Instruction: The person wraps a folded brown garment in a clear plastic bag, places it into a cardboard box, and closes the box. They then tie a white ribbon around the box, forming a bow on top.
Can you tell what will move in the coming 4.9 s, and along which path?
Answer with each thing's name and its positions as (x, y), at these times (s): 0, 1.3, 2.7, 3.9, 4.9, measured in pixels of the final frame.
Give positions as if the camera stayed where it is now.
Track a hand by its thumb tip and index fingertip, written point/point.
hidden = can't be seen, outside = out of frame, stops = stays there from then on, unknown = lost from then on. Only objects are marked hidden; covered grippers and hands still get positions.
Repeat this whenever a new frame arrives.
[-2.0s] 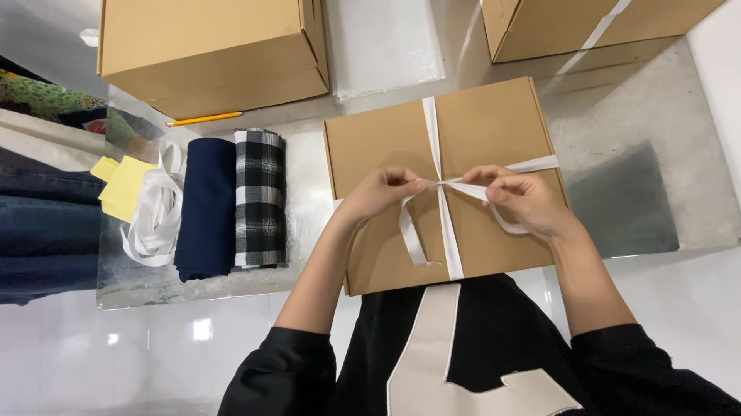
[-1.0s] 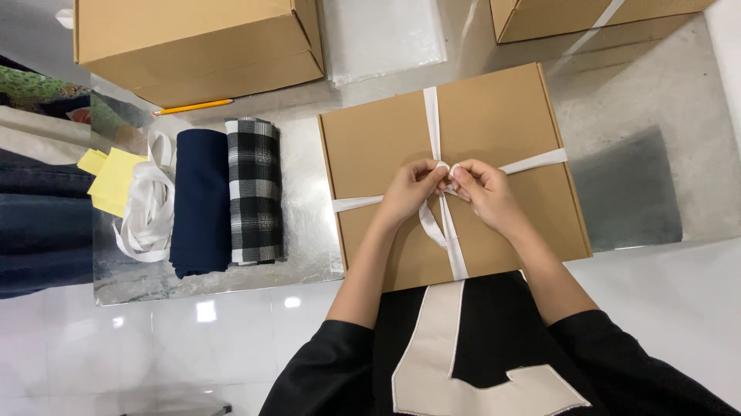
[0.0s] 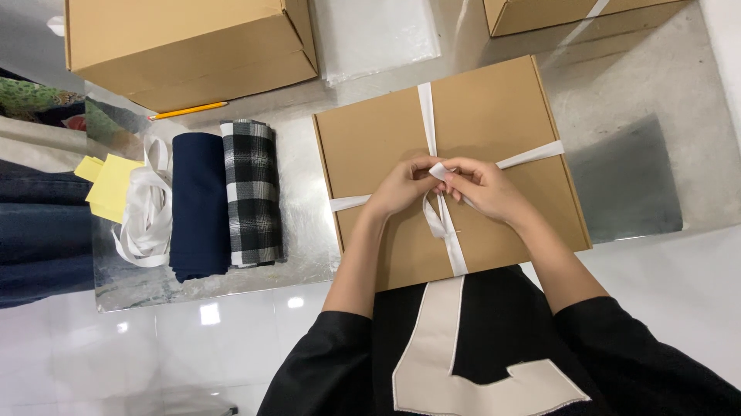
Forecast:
left hand: (446, 178)/(455, 162) (444, 173)/(439, 156) (444, 181)/(457, 174) (414, 188)/(419, 184) (446, 186)/(451, 174)
right hand: (446, 178)/(431, 166) (446, 179)/(444, 163) (465, 169)/(464, 152) (488, 179)/(491, 161) (457, 138)/(453, 128)

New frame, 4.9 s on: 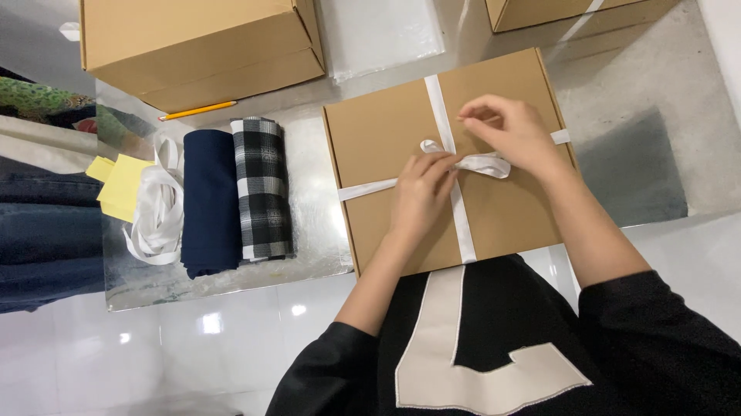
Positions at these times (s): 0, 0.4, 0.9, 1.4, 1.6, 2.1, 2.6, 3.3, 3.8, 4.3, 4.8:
left hand: (454, 173)/(460, 160) (434, 173)/(434, 158) (441, 171)/(444, 155) (451, 182)/(449, 163) (465, 158)/(451, 141) (454, 149)/(450, 151) (456, 149)/(451, 147) (446, 181)/(437, 177) (434, 194)/(429, 193) (419, 205)/(410, 192) (429, 155)/(423, 153)
right hand: (464, 125)/(460, 115) (490, 188)/(503, 153) (486, 163)/(487, 153) (467, 133)/(468, 127) (462, 131)/(462, 126) (465, 152)/(460, 137) (469, 187)/(468, 184) (455, 170)/(450, 162) (454, 167)/(451, 163) (459, 159)/(456, 147) (470, 148)/(471, 150)

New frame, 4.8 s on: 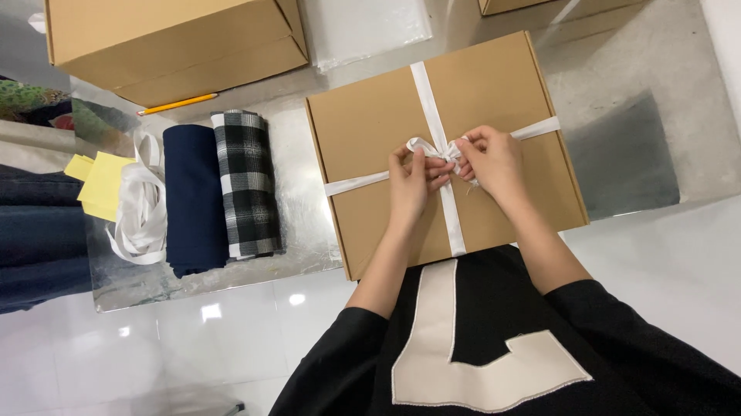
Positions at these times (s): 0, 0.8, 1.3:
left hand: (417, 149)/(412, 146) (423, 156)/(424, 160) (405, 152)/(405, 158)
right hand: (460, 141)/(460, 142) (477, 136)/(475, 137) (479, 128)/(486, 121)

